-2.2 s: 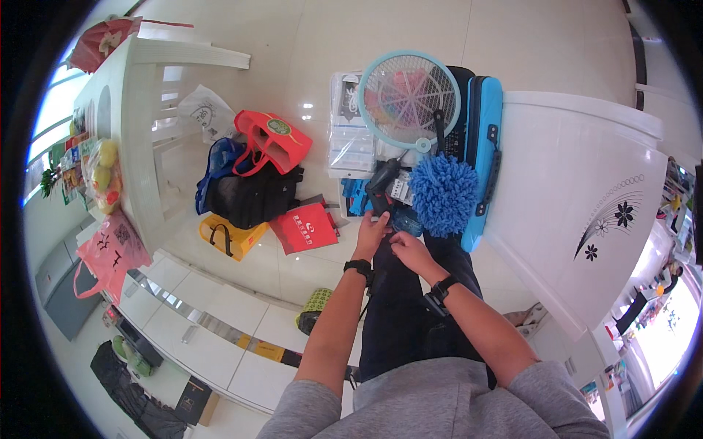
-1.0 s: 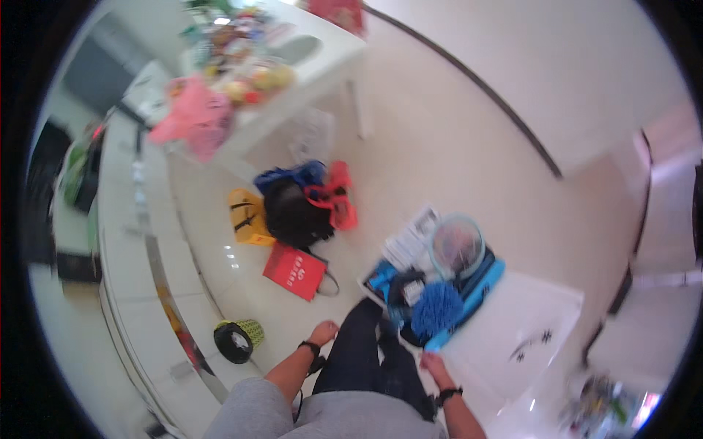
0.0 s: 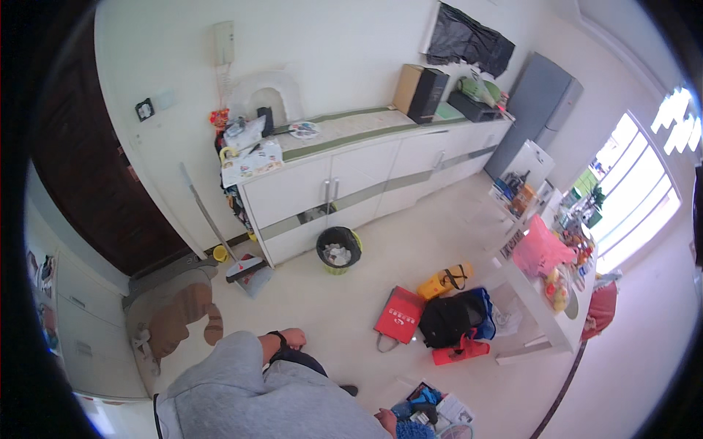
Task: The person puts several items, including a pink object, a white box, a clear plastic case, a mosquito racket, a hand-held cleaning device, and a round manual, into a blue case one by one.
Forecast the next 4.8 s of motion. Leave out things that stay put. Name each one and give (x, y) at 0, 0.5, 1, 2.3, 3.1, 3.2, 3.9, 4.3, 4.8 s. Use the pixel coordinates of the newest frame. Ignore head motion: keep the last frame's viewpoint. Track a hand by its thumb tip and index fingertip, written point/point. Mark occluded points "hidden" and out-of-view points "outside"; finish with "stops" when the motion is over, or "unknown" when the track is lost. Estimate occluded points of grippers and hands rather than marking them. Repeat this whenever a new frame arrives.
dark item in clear plastic wrap: (234, 128) (234, 128) (234, 128) (236, 129) (275, 126) (293, 137) (401, 326) (412, 367) (419, 397)
left hand: (302, 341)/(299, 346) (262, 309)/(262, 307) (250, 269)/(251, 272) (237, 136)/(231, 125) (269, 135)/(272, 120) (286, 143)/(289, 131) (401, 313)/(423, 307) (423, 358)/(436, 359) (430, 389)/(441, 389)
right hand: (372, 415)/(375, 412) (347, 349)/(346, 350) (327, 273)/(326, 273) (242, 136)/(247, 112) (281, 135)/(292, 112) (295, 153)/(308, 130) (380, 335)/(414, 347) (406, 369)/(426, 388) (417, 403)/(419, 417)

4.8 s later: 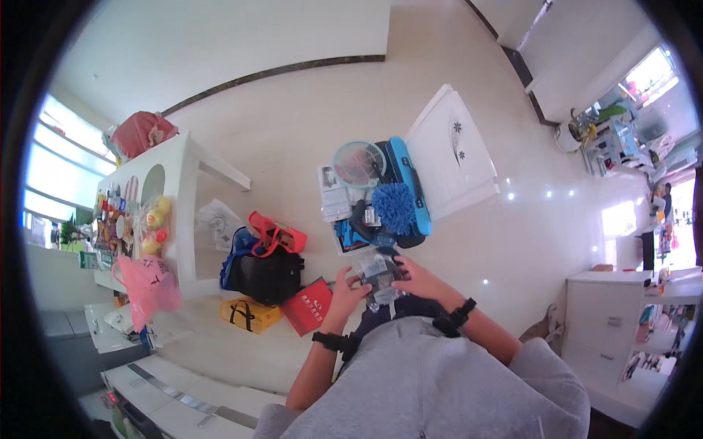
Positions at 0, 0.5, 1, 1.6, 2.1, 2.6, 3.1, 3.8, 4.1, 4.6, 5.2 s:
dark item in clear plastic wrap: (378, 273) (364, 234) (362, 213) stops
left hand: (370, 287)/(353, 268) (351, 239)/(344, 228) (357, 215)/(347, 212) (347, 215)/(340, 211) (351, 285)/(353, 287) (379, 346)/(376, 341) (435, 382)/(430, 381) (435, 427)/(427, 427) outside outside outside
right hand: (394, 284)/(397, 257) (368, 231)/(369, 221) (370, 207)/(372, 203) (371, 217)/(369, 212) (399, 240)/(397, 242) (406, 254)/(408, 256) (373, 312)/(373, 316) (361, 387)/(361, 389) outside outside outside

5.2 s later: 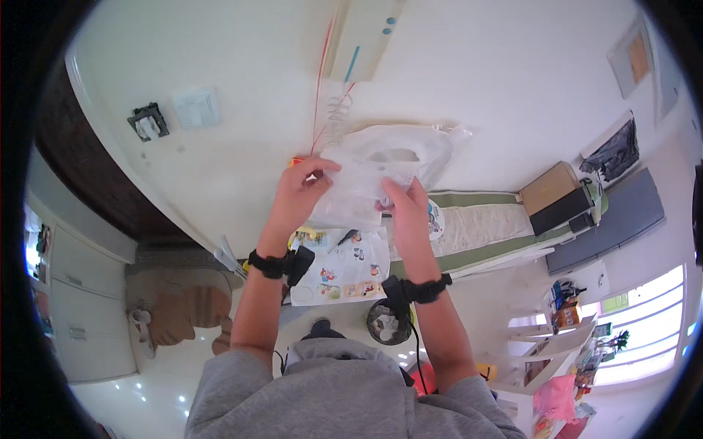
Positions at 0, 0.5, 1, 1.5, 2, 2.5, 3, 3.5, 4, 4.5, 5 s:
white translucent plastic packet: (354, 195) (443, 347) outside outside outside outside outside outside outside outside outside
left hand: (329, 185)/(336, 173) (422, 338)/(424, 340) outside outside outside outside outside outside outside outside outside
right hand: (389, 181)/(387, 175) (446, 356)/(443, 345) outside outside outside outside outside outside outside outside outside

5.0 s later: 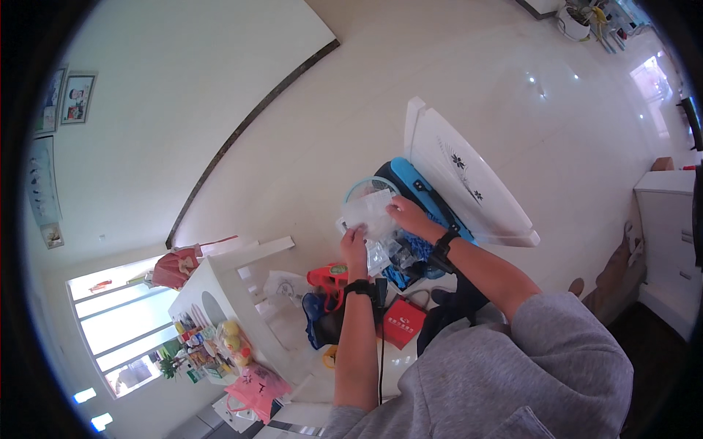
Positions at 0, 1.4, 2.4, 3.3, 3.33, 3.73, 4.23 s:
left hand: (359, 229)/(363, 224) (424, 341)/(427, 334) (530, 370)/(530, 365) outside outside outside outside
right hand: (387, 208)/(392, 208) (440, 274)/(437, 273) (451, 410)/(452, 406) (428, 402)/(427, 399) (427, 409)/(427, 406) outside outside

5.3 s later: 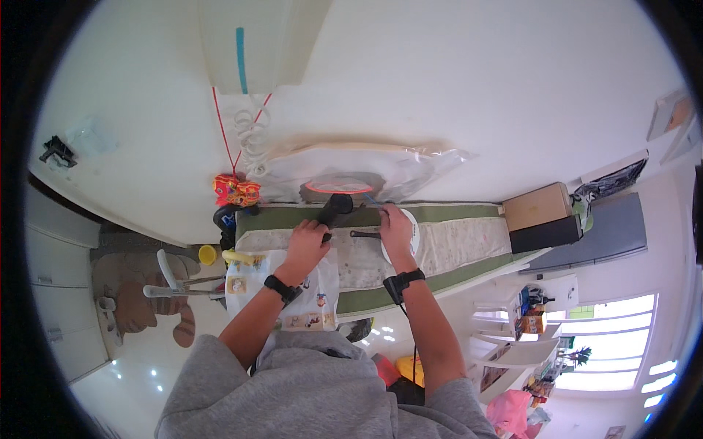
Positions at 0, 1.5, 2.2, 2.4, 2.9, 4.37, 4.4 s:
slim black pen-like tool: hidden (417, 363) outside outside outside outside outside
small red net with blue handle: (338, 187) (430, 321) outside outside outside outside outside
left hand: (327, 242)/(323, 236) (429, 354)/(429, 353) outside outside outside outside outside
right hand: (385, 213)/(384, 209) (384, 386)/(383, 379) outside outside outside outside outside

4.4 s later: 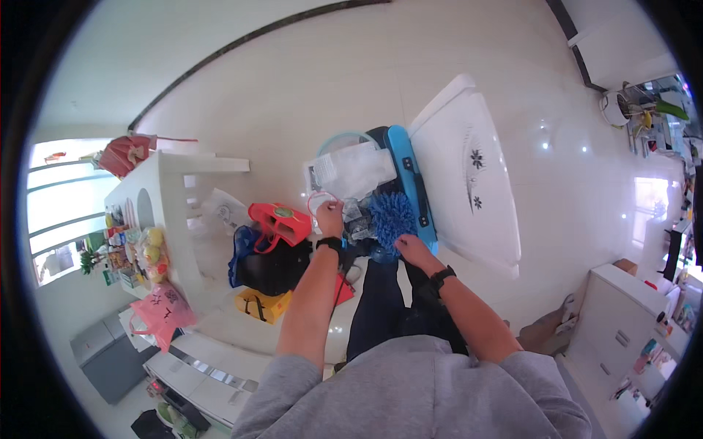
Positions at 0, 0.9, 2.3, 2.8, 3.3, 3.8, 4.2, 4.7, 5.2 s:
left hand: (345, 200)/(339, 201) (342, 206)/(346, 209) (358, 232)/(365, 233) (351, 340)/(357, 344) (382, 385)/(387, 380) (412, 403)/(414, 398) (384, 436)/(385, 432) outside outside
right hand: (398, 240)/(399, 240) (386, 242)/(394, 229) (391, 235)/(389, 239) (415, 270)/(418, 274) (445, 281)/(438, 282) (357, 346)/(356, 345) (341, 375)/(344, 376) outside outside

